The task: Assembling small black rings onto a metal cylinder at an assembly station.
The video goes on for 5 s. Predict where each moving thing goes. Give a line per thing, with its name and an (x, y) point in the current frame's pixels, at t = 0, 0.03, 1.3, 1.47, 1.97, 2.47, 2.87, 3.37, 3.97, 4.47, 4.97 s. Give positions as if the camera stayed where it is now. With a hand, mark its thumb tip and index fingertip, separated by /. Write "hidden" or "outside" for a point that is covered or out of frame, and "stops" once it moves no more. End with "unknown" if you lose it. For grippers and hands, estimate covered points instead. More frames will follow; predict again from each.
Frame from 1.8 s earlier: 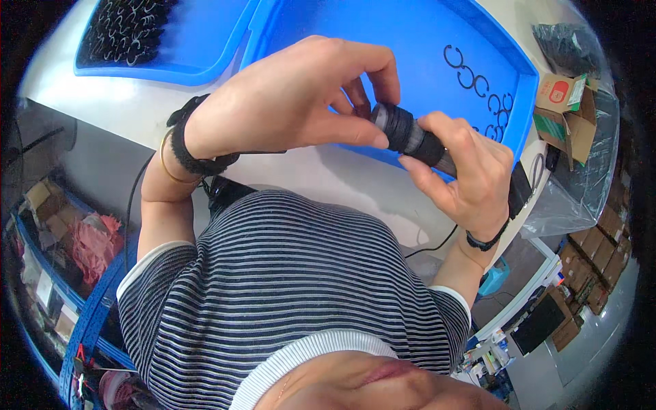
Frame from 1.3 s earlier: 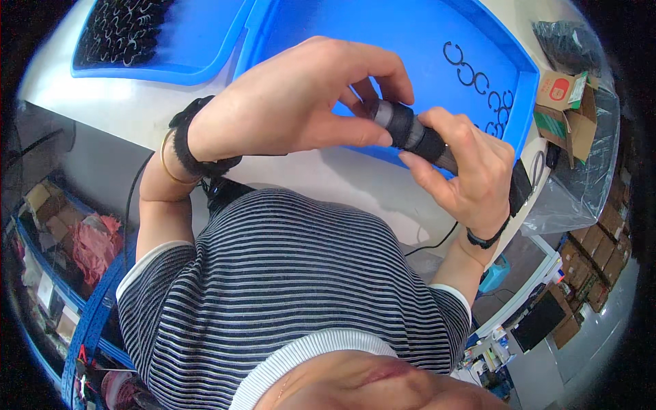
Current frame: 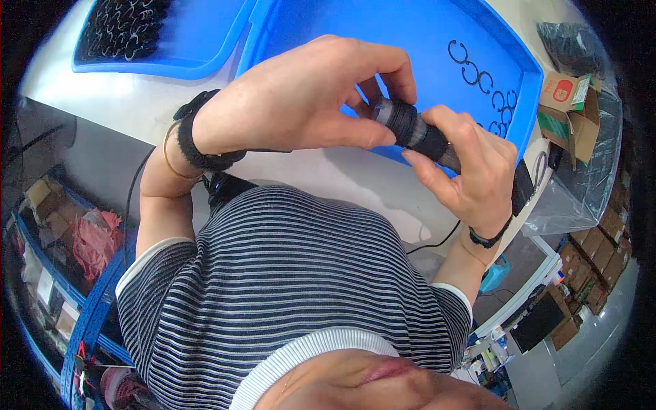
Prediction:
right hand: (414, 152)/(431, 111) (414, 152)/(431, 111) (412, 154)/(430, 112) (407, 153)/(425, 110) (406, 153)/(424, 111) (411, 153)/(427, 112) (410, 153)/(426, 112) (409, 154)/(426, 113) (411, 158)/(424, 114) (403, 163)/(433, 116) (404, 166)/(434, 119)

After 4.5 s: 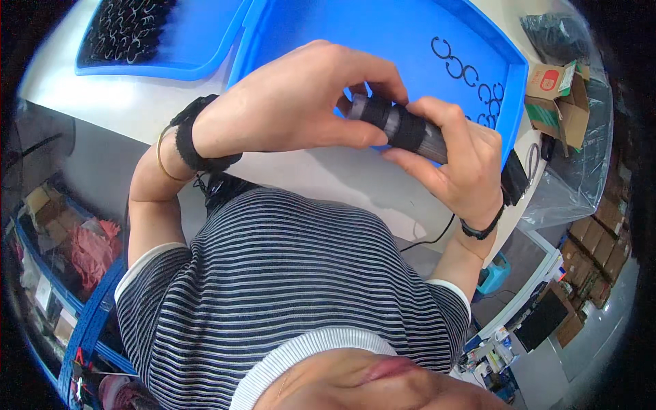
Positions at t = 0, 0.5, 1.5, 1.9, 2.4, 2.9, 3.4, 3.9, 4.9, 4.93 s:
left hand: (372, 138)/(398, 98) (370, 141)/(395, 101) (379, 145)/(394, 103) (378, 146)/(394, 103) (372, 142)/(393, 102) (370, 143)/(398, 104) (368, 144)/(394, 107) (368, 145)/(395, 108) (385, 161)/(395, 111) (385, 160)/(395, 111)
right hand: (391, 153)/(416, 104) (392, 156)/(418, 107) (396, 158)/(418, 110) (392, 156)/(412, 110) (390, 163)/(413, 110) (398, 162)/(417, 113) (402, 158)/(418, 115) (403, 161)/(416, 115) (404, 163)/(418, 122) (404, 164)/(418, 122)

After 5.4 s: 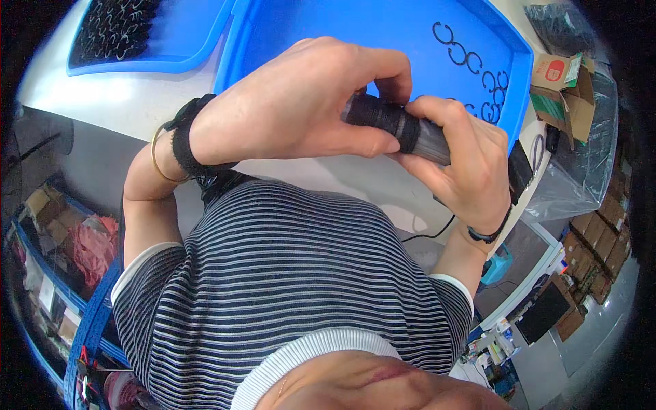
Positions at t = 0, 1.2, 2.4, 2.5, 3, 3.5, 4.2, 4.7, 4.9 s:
left hand: (374, 144)/(391, 97) (372, 142)/(395, 101) (372, 146)/(396, 102) (372, 146)/(396, 102) (381, 150)/(394, 102) (381, 135)/(394, 94) (388, 141)/(398, 98) (380, 138)/(385, 99) (377, 137)/(385, 96)

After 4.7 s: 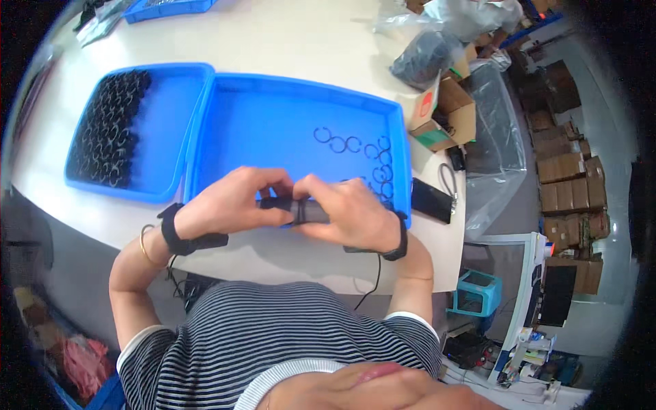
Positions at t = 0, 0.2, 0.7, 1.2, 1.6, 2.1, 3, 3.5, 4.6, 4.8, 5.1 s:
grey metal cylinder: (297, 211) (298, 209) (296, 210) (298, 181) (270, 177) (246, 174) (183, 111) (172, 98) stops
stack of black rings: (276, 205) (277, 203) (276, 204) (276, 186) (252, 181) (230, 178) (172, 124) (168, 107) stops
left hand: (288, 219)/(289, 196) (288, 219)/(288, 194) (290, 221)/(287, 196) (292, 185)/(294, 176) (265, 170)/(270, 171) (237, 164)/(247, 173) (177, 122)/(189, 109) (174, 107)/(183, 90) (174, 108)/(179, 89) stops
right hand: (303, 225)/(301, 193) (303, 226)/(301, 193) (301, 228)/(300, 193) (298, 202)/(296, 165) (271, 205)/(270, 158) (257, 202)/(249, 155) (186, 124)/(176, 97) (183, 92)/(162, 87) (179, 92)/(167, 90) (178, 92)/(167, 91) (172, 92)/(169, 93)

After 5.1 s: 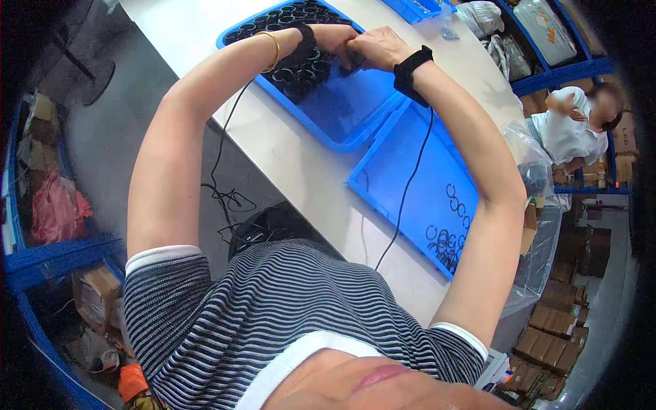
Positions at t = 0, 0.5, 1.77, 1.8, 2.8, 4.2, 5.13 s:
grey metal cylinder: (351, 63) (348, 66) (350, 65) (349, 64) (418, 92) (437, 212) (435, 214)
left hand: (344, 68)/(357, 59) (349, 63)/(371, 47) (341, 70)/(362, 60) (341, 70)/(361, 60) (338, 70)/(363, 60) (332, 76)/(343, 70) (329, 72)/(337, 68)
right hand: (364, 56)/(359, 55) (361, 58)/(355, 53) (362, 62)/(354, 55) (361, 61)/(353, 54) (433, 100)/(425, 79) (445, 224)/(447, 206) (444, 225)/(445, 207)

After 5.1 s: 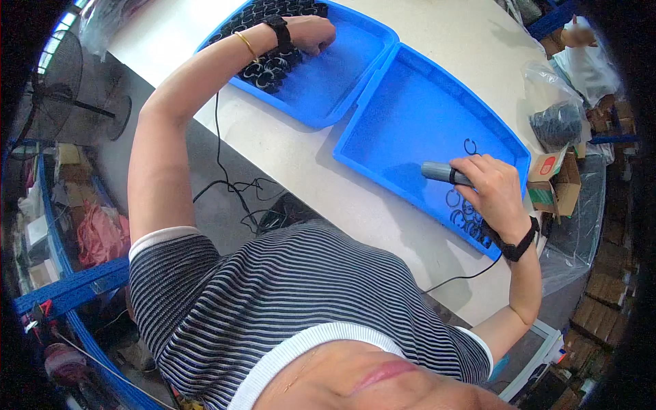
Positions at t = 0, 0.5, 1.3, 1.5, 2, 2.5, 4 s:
grey metal cylinder: (448, 174) (445, 174) (451, 148) (448, 123) (445, 116) (450, 109) (463, 114)
left hand: (311, 50)/(317, 45) (306, 49)/(315, 44) (343, 28)/(349, 19) (358, 72)/(373, 60) (372, 144)/(388, 131) (369, 146)/(387, 132) (461, 104)/(474, 96)
right hand: (462, 187)/(457, 165) (459, 188)/(455, 164) (465, 159)/(461, 138) (463, 129)/(458, 111) (460, 123)/(451, 97) (461, 115)/(468, 81) (478, 162)/(484, 154)

